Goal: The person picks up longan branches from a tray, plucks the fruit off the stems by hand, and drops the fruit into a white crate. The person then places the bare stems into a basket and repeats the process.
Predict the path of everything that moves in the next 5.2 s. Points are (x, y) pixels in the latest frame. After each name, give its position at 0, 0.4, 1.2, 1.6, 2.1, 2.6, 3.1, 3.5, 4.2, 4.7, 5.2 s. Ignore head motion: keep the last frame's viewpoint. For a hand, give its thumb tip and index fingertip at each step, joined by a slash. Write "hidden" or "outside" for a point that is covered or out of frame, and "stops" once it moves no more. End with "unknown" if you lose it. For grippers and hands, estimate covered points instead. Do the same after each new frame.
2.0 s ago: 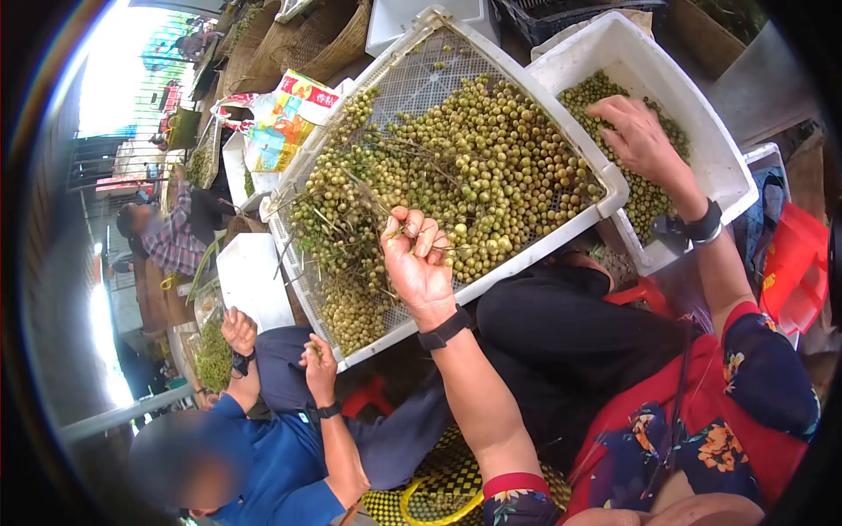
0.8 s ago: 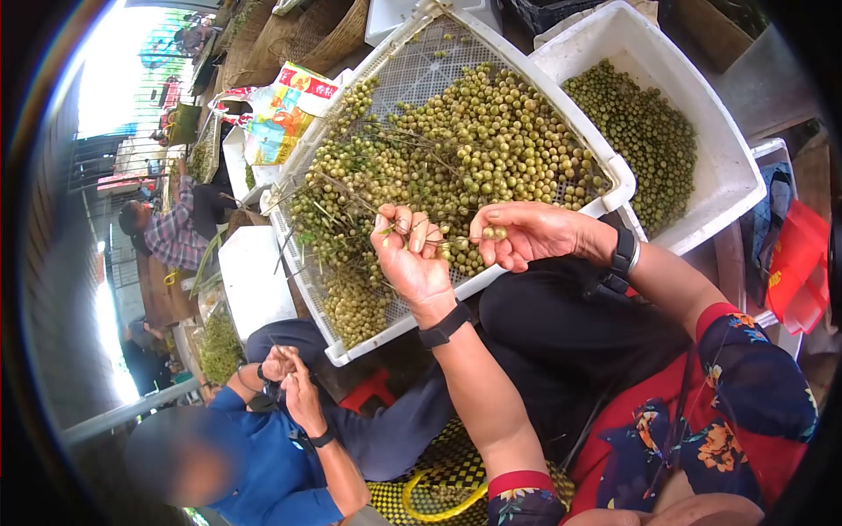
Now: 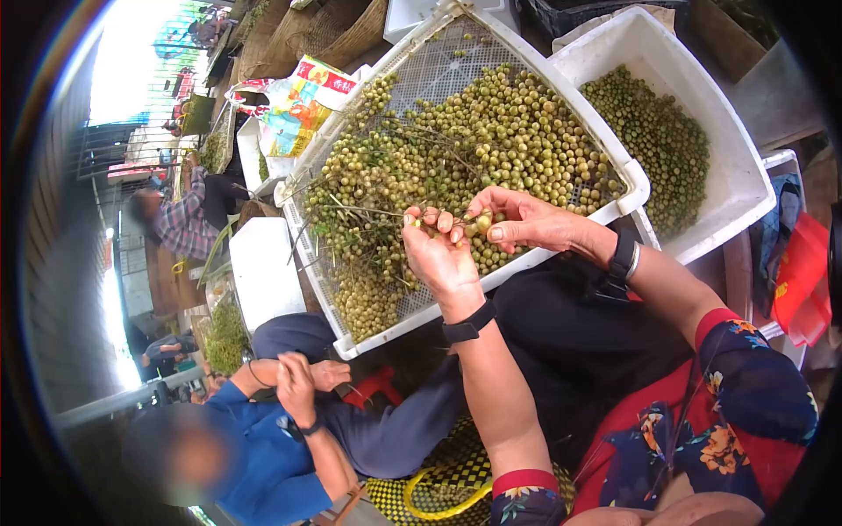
thin longan branch with a few fruits: (413, 218) (423, 210) (428, 209) (412, 227) (417, 215) (440, 196) (460, 201) (497, 324) hidden hidden hidden
short longan sprig: hidden hidden hidden hidden hidden hidden hidden hidden (445, 222) (451, 237) (467, 240)
left hand: (408, 210)/(417, 209) (414, 205)/(429, 202) (420, 205)/(428, 203) (402, 217)/(405, 215) (408, 206)/(415, 207) (428, 188)/(439, 192) (469, 202)/(479, 193) (473, 315)/(489, 298) (484, 436)/(473, 427) (433, 218)/(459, 213) (454, 230)/(466, 224)
right hand: (491, 232)/(476, 220) (476, 220)/(475, 223) (471, 227)/(480, 236) (487, 215)/(487, 227) (474, 228)/(480, 241) (486, 221)/(483, 234) (641, 138)/(640, 136) (605, 202)/(598, 190) (455, 222)/(448, 215) (480, 264)/(473, 254) (522, 154)/(494, 169)

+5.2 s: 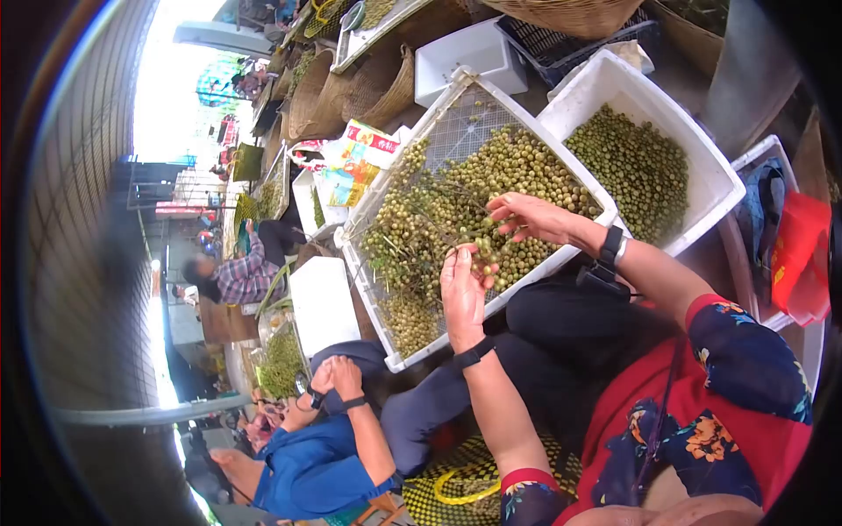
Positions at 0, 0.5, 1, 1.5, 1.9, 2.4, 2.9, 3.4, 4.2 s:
short longan sprig: (471, 256) (481, 237) (594, 193) (618, 185) (624, 172) (630, 173) (621, 183) (631, 181) (580, 189)
left hand: (462, 250)/(471, 247) (483, 229)/(481, 222) (567, 177)/(571, 174) (600, 165)/(603, 166) (612, 159)/(618, 158) (625, 160)/(633, 155) (600, 164)/(602, 166) (619, 158)/(618, 159) (554, 176)/(560, 171)
right hand: (504, 199)/(490, 211) (486, 230)/(485, 232) (599, 174)/(596, 181) (634, 161)/(633, 164) (629, 174)/(614, 172) (632, 180)/(612, 170) (640, 164)/(631, 170) (641, 180)/(623, 175) (645, 154)/(634, 163)

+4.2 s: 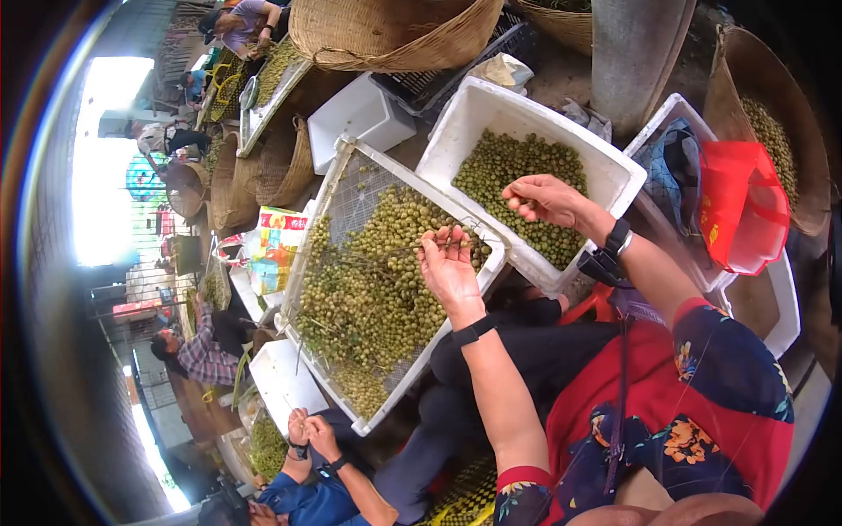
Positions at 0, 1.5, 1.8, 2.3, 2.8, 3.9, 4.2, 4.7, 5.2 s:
short longan sprig: (454, 243) (484, 234) (470, 243) (472, 262) (492, 231) hidden hidden hidden hidden
forked longan branch with a large fruit cluster: hidden hidden hidden hidden hidden hidden (364, 282) (358, 295) (365, 321)
left hand: (425, 240)/(431, 232) (455, 226)/(464, 227) (455, 234)/(461, 235) (450, 248)/(462, 252) (467, 217)/(472, 226) (425, 460)/(422, 458) (457, 434)/(456, 432) (350, 321)/(358, 314) (362, 313)/(366, 312)
right hand: (516, 183)/(507, 195) (511, 217)/(504, 236) (498, 240)/(499, 243) (491, 266)/(502, 267) (525, 238)/(521, 229) (492, 228)/(485, 223) (373, 277)/(370, 268) (381, 297)/(369, 286) (407, 314)/(388, 307)

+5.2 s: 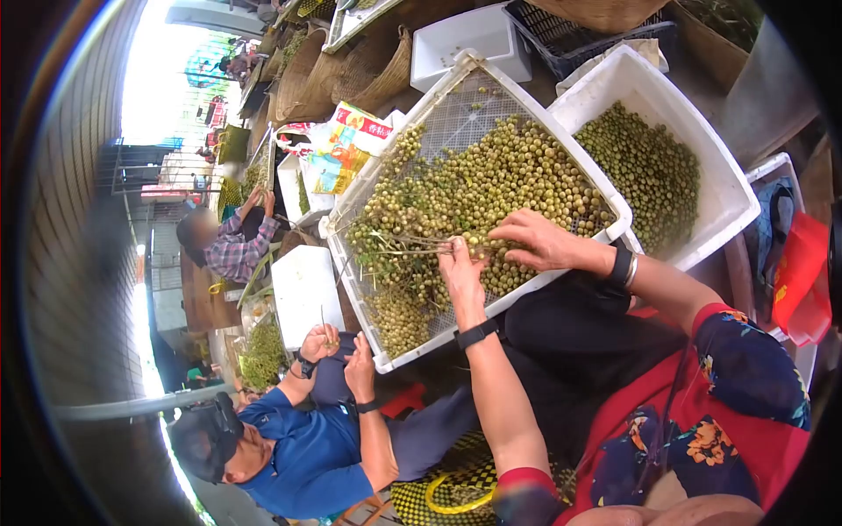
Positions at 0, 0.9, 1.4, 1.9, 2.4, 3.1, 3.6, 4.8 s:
forked longan branch with a large fruit cluster: (454, 247) (462, 252) (450, 250) (574, 225) (627, 232) (636, 224) (476, 255) (470, 261)
left hand: (456, 237)/(458, 238) (448, 242)/(454, 235) (429, 242)/(434, 234) (553, 202)/(559, 199) (612, 206)/(616, 207) (614, 190)/(621, 194) (448, 244)/(455, 241) (444, 262)/(450, 256)
right hand: (514, 254)/(497, 238) (494, 194)/(490, 186) (516, 195)/(509, 192) (600, 203)/(588, 202) (667, 187)/(660, 179) (642, 193)/(639, 201) (521, 196)/(513, 191) (513, 252)/(511, 250)

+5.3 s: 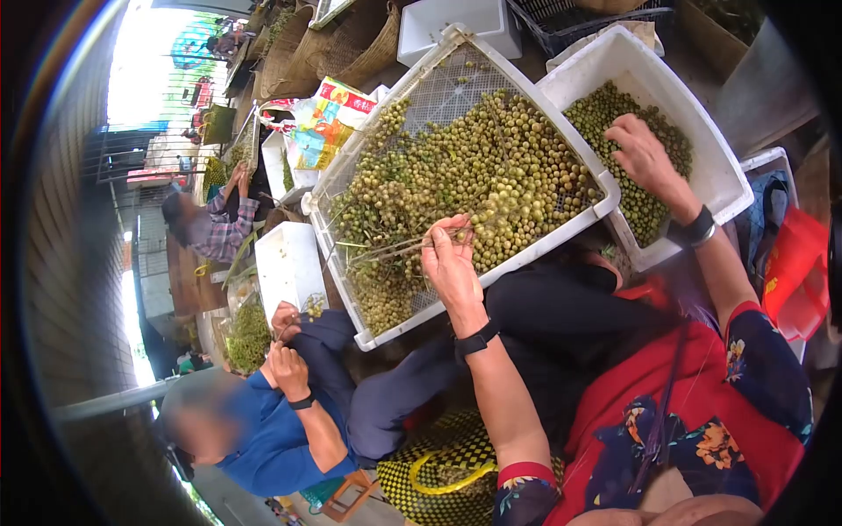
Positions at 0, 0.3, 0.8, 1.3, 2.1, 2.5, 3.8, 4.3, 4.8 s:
forked longan branch with a large fruit cluster: (458, 231) (461, 233) (458, 222) (453, 225) (460, 214) (466, 211) (437, 211) (428, 223) (417, 241)
left hand: (434, 230)/(447, 223) (429, 225)/(445, 220) (461, 213)/(464, 208) (451, 212)/(455, 213) (457, 208)/(460, 197) (465, 200)/(467, 190) (428, 205)/(434, 198) (423, 218)/(434, 212) (413, 236)/(421, 231)
right hand: (615, 150)/(610, 139) (522, 191)/(523, 189) (480, 227)/(479, 221) (497, 193)/(496, 194) (482, 217)/(478, 208) (479, 216)/(476, 206) (468, 207)/(458, 191) (463, 202)/(461, 206) (457, 180)/(468, 185)

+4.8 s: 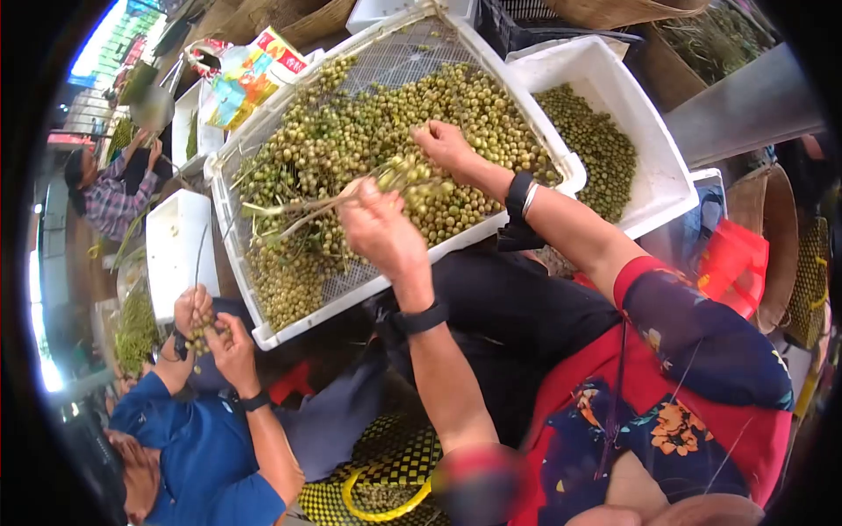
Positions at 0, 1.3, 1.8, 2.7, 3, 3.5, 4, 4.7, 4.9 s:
forked longan branch with a large fruit cluster: (368, 192) (373, 199) (370, 231) (337, 223) (330, 238) (322, 248) (335, 238) (349, 230) (355, 236)
left hand: (367, 183)/(373, 182) (376, 198)/(387, 192) (365, 227)/(370, 216) (340, 210)/(344, 202) (326, 223)/(333, 219) (312, 238)/(320, 231) (329, 228)/(336, 220) (346, 223)/(351, 214) (348, 226)/(350, 218)
right hand: (409, 138)/(418, 148) (391, 167)/(398, 171) (396, 155)/(403, 151) (388, 194)/(384, 186) (390, 207)/(382, 199) (397, 176)/(385, 164) (388, 171)/(382, 168) (391, 185)/(387, 193) (390, 178)/(396, 186)

